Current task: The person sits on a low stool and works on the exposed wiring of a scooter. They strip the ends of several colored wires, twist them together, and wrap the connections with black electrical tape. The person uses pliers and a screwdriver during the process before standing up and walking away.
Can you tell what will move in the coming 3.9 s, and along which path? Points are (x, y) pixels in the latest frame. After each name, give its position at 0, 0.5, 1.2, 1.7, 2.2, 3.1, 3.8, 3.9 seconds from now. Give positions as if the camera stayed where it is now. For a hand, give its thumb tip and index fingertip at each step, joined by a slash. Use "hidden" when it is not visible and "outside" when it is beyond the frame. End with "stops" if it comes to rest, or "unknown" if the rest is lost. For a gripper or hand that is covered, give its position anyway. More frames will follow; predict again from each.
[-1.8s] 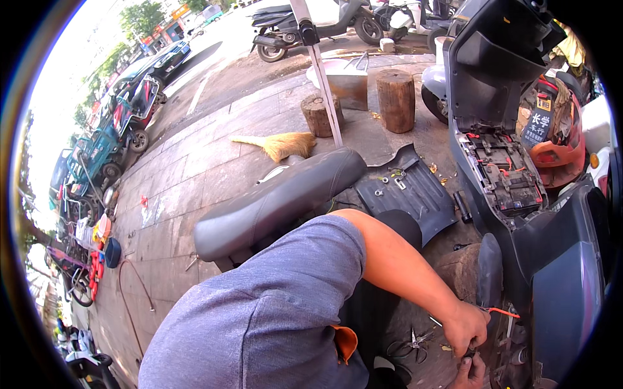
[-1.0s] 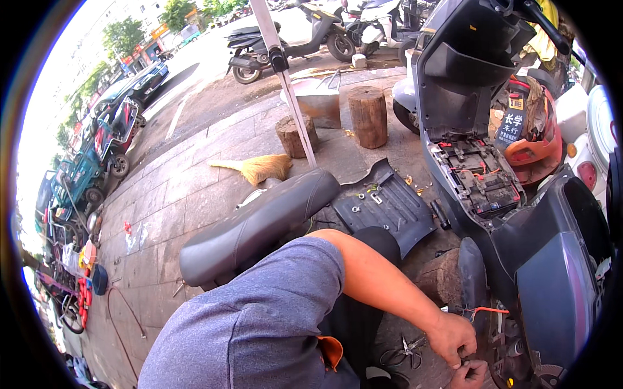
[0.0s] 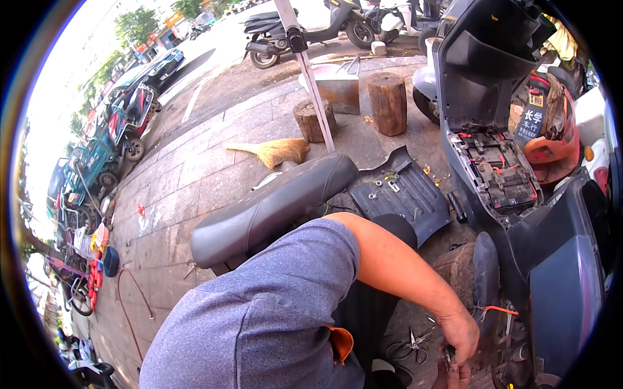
roll of black electrical tape: (450, 358) (464, 310) (472, 243) (463, 269) stops
strip of black electrical tape: hidden hidden hidden (447, 367) (456, 353) (446, 353) (451, 345) (454, 346)
left hand: (452, 366)/(449, 365) (441, 368)/(437, 364) (469, 248)/(461, 236) (453, 277)/(462, 269) (450, 357)/(457, 347) (443, 353)/(441, 352) (448, 342)/(446, 343) (454, 343)/(453, 344)
right hand: (451, 369)/(457, 354) (443, 364)/(448, 355) (447, 376)/(448, 378) (444, 364)/(448, 364) (451, 352)/(455, 355) (441, 354)/(442, 356) (449, 349)/(449, 352) (455, 350)/(454, 353)

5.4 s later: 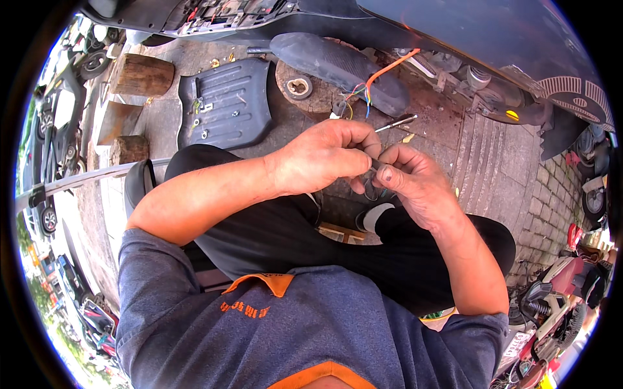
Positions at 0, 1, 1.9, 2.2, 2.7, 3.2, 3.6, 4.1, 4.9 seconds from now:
orange cable with colored wires: (380, 72) (393, 64) (379, 71) (375, 70) (372, 71) (371, 71) (370, 71) (375, 74) (375, 72)
strip of black electrical tape: (376, 165) (377, 69) (367, 110) (364, 115) (363, 116) (360, 117) (361, 118) (360, 117) hidden
left hand: (372, 163)/(373, 164) (355, 98)/(350, 91) (358, 114)/(354, 118) (362, 116)/(359, 123) (360, 119)/(354, 129) (357, 119)/(355, 116) (355, 121)/(353, 118) (353, 122)/(355, 113) (356, 107)/(356, 117)
right hand: (379, 171)/(380, 172) (387, 70)/(385, 71) (371, 116)/(372, 118) (368, 111)/(365, 114) (364, 113)/(357, 113) (361, 116)/(356, 117) (362, 120)/(362, 121) stops

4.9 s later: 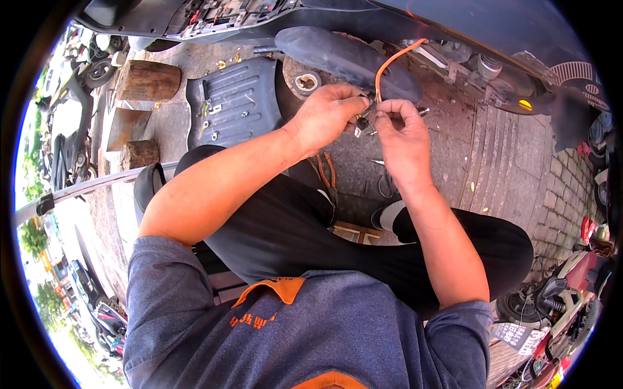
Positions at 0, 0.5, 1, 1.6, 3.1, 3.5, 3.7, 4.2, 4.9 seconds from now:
left hand: (368, 101)/(368, 111) (369, 108)/(366, 109) (374, 99)/(364, 99) (378, 99)/(378, 98) (367, 107)/(361, 105) (370, 116)/(360, 109) (375, 104)/(364, 110) (365, 94)/(363, 105) (368, 94)/(368, 104)
right hand: (375, 113)/(376, 111) (376, 114)/(383, 114) (384, 107)/(389, 107) (385, 104)/(389, 101) (378, 98)/(374, 101) (375, 102)/(374, 105) (380, 109)/(373, 106) (368, 118)/(374, 111) (369, 119)/(376, 120)

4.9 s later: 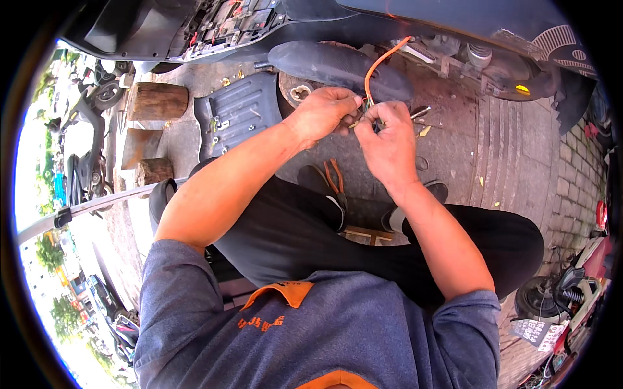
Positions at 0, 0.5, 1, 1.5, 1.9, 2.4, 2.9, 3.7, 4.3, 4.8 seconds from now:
left hand: (359, 98)/(361, 108) (360, 96)/(360, 105) (362, 98)/(357, 107) (360, 101)/(364, 105) (359, 102)/(361, 108) (355, 102)/(351, 108) (268, 140)/(279, 101) (267, 149)/(287, 141) (198, 36)/(208, 29) (434, 255)/(442, 235)
right hand: (362, 123)/(369, 122) (364, 117)/(373, 116) (362, 118)/(367, 117) (362, 117)/(366, 115) (366, 114)/(368, 108) (367, 105)/(365, 94) (446, 168)/(445, 136) (483, 237)/(493, 232) (231, 380)/(227, 372) outside

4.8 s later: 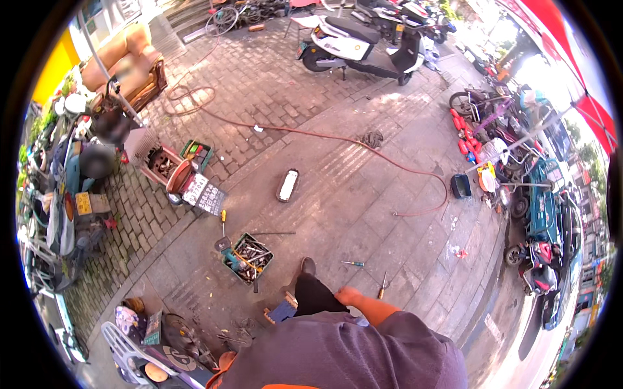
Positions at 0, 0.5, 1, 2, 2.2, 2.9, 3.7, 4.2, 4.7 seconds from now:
gray mesh door curtain panel: hidden hidden hidden hidden hidden hidden (130, 43) (130, 43) outside
left hand: (238, 356)/(235, 354) (249, 264)/(250, 265) (226, 169)/(225, 174) (208, 66)/(208, 73) (179, 49)/(179, 53) (178, 17)/(176, 19) (152, 13)/(151, 15) (142, 11)/(141, 14) outside
right hand: (335, 295)/(340, 297) (359, 252)/(364, 257) (339, 167)/(345, 173) (248, 29)/(252, 31) (251, 36)/(255, 38) (193, 9)/(195, 10) (174, 2)/(176, 3) outside outside

